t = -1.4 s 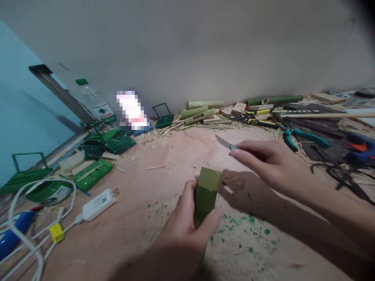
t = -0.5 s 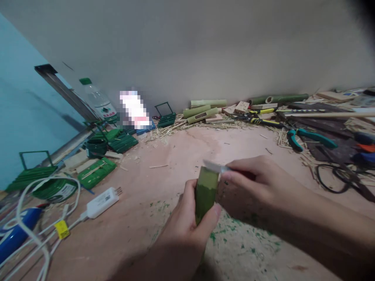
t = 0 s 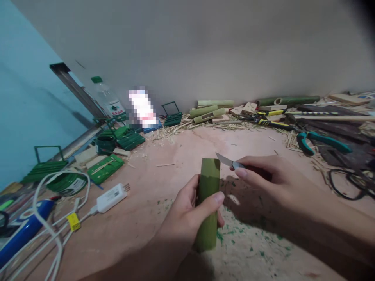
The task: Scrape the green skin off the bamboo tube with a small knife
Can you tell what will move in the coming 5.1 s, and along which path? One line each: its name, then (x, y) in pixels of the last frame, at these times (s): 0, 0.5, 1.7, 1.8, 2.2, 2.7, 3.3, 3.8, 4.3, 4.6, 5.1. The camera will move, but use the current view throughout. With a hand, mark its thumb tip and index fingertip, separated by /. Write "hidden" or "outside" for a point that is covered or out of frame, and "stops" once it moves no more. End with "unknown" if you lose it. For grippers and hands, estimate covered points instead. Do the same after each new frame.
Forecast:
small knife with red handle: (237, 165) (229, 192) (233, 181) (237, 171) (238, 167) (238, 168) (227, 194) (224, 195) (240, 161) (229, 188) (226, 198)
left hand: (225, 191)/(219, 187) (236, 207)/(228, 201) (224, 196)/(215, 190) (227, 196)/(218, 197) (214, 179)/(218, 186) (231, 196)/(221, 197) (231, 210)/(218, 197) (230, 205)/(217, 198) (236, 212)/(221, 201) (237, 209)/(218, 195) (232, 207)/(220, 195)
right hand: (233, 171)/(238, 186) (225, 196)/(232, 209) (231, 186)/(236, 198) (233, 175)/(235, 187) (235, 171)/(232, 181) (234, 174)/(238, 187) (223, 200)/(235, 214) (222, 203)/(235, 216) (236, 165)/(249, 182) (226, 194)/(233, 208) (223, 204)/(235, 217)

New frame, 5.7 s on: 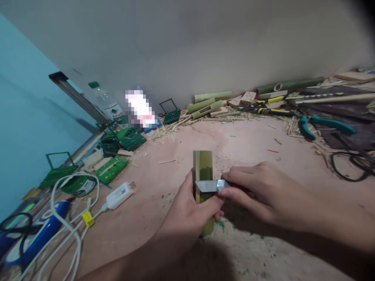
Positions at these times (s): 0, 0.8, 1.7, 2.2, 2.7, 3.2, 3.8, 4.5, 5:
green bamboo tube: (204, 194) (205, 195) (208, 196) (206, 195) (207, 195) (208, 194) (212, 197) (209, 195) (215, 203)
small knife with red handle: (222, 185) (222, 185) (235, 157) (224, 184) (225, 183) (223, 184) (233, 158) (223, 185) (244, 140)
left hand: (232, 192)/(217, 182) (228, 197)/(213, 184) (236, 202)/(217, 189) (231, 198)/(215, 184) (230, 196)/(217, 183) (229, 195)/(220, 183) (236, 205)/(223, 189) (227, 198)/(217, 185) (238, 209)/(226, 196)
right hand: (220, 191)/(234, 201) (223, 190)/(235, 198) (231, 162)/(245, 176) (222, 189)/(234, 200) (222, 189)/(235, 199) (220, 190)/(235, 200) (229, 162)/(246, 177) (220, 188)/(236, 205) (238, 139)/(242, 155)

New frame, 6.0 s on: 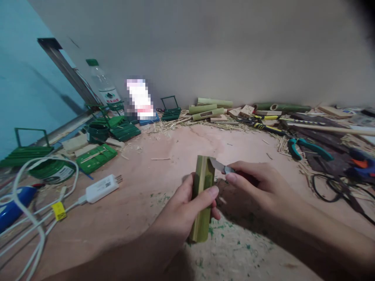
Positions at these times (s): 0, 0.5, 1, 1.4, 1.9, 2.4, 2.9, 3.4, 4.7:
small knife with red handle: (229, 170) (219, 193) (217, 194) (217, 192) (239, 153) (220, 190) (217, 194) (229, 172) (219, 196)
left hand: (219, 184)/(213, 187) (226, 202)/(213, 189) (221, 205)/(215, 191) (221, 202)/(216, 190) (224, 204)/(214, 194) (224, 206)/(215, 190) (220, 208)/(215, 194) (226, 208)/(215, 195) (224, 211)/(214, 191)
right hand: (225, 174)/(226, 186) (217, 198)/(224, 208) (215, 200)/(227, 211) (216, 198)/(227, 211) (234, 153)/(241, 171) (217, 196)/(224, 206) (217, 200)/(225, 212) (225, 177)/(228, 187) (215, 202)/(229, 215)

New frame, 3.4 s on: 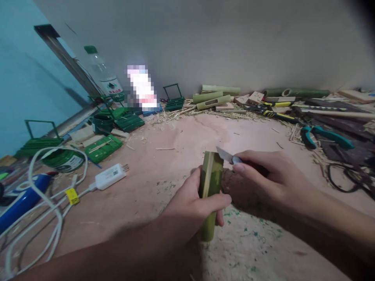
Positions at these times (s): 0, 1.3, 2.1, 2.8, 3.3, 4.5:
small knife with red handle: (236, 161) (225, 185) (225, 179) (228, 173) (223, 183) (232, 167)
left hand: (233, 196)/(222, 183) (231, 199)/(220, 180) (228, 193)/(218, 179) (230, 193)/(218, 174) (230, 196)/(218, 178) (233, 202)/(222, 180)
right hand: (233, 166)/(235, 176) (222, 190)/(236, 203) (223, 186)/(236, 198) (225, 178)/(230, 189) (220, 189)/(232, 202) (231, 171)/(234, 183)

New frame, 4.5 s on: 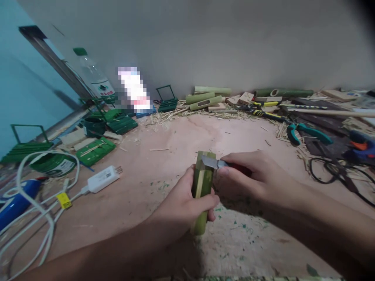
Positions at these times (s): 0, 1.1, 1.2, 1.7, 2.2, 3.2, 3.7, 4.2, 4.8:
green bamboo tube: (202, 191) (207, 199) (209, 202) (202, 191) stops
small knife with red handle: (221, 165) (228, 151) (231, 145) (221, 168) (217, 181) (218, 176) (216, 181) (214, 179) (227, 154)
left hand: (222, 198)/(213, 178) (227, 210)/(220, 185) (229, 210)/(222, 185) (223, 197)/(213, 177) (220, 196)/(212, 177) (220, 194)/(211, 176) (220, 192)/(212, 177) (216, 191)/(210, 178) (217, 192)/(210, 176)
right hand: (220, 169)/(224, 180) (225, 156)/(234, 171) (227, 149)/(238, 164) (217, 173)/(220, 183) (213, 186)/(225, 196) (215, 181)/(222, 192) (213, 185)/(226, 196) (212, 185)/(225, 197) (223, 154)/(224, 169)

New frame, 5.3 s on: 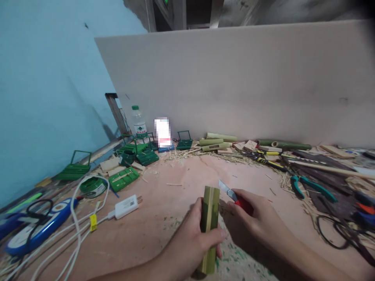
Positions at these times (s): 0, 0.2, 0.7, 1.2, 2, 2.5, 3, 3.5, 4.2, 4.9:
green bamboo tube: (209, 227) (211, 227) (207, 222) (209, 233) (209, 236) (210, 239) (210, 235) (210, 233) (211, 237) (210, 231)
small knife with red handle: (236, 197) (236, 196) (232, 208) (226, 225) (224, 226) (237, 196) (226, 226) (225, 225) (234, 203) (225, 227)
left hand: (225, 233)/(218, 212) (226, 233)/(219, 210) (223, 228)/(214, 207) (223, 238)/(218, 217) (223, 239)/(218, 219) (228, 238)/(220, 218) (227, 236)/(221, 221) (227, 238)/(222, 220) (233, 243)/(222, 214) (232, 236)/(222, 218)
right hand: (230, 203)/(227, 205) (231, 202)/(227, 202) (229, 211)/(232, 226) (223, 229)/(231, 245) (223, 232)/(233, 246) (235, 198)/(245, 216) (222, 230)/(231, 247) (222, 228)/(227, 246) (230, 204)/(237, 223) (223, 230)/(226, 246)

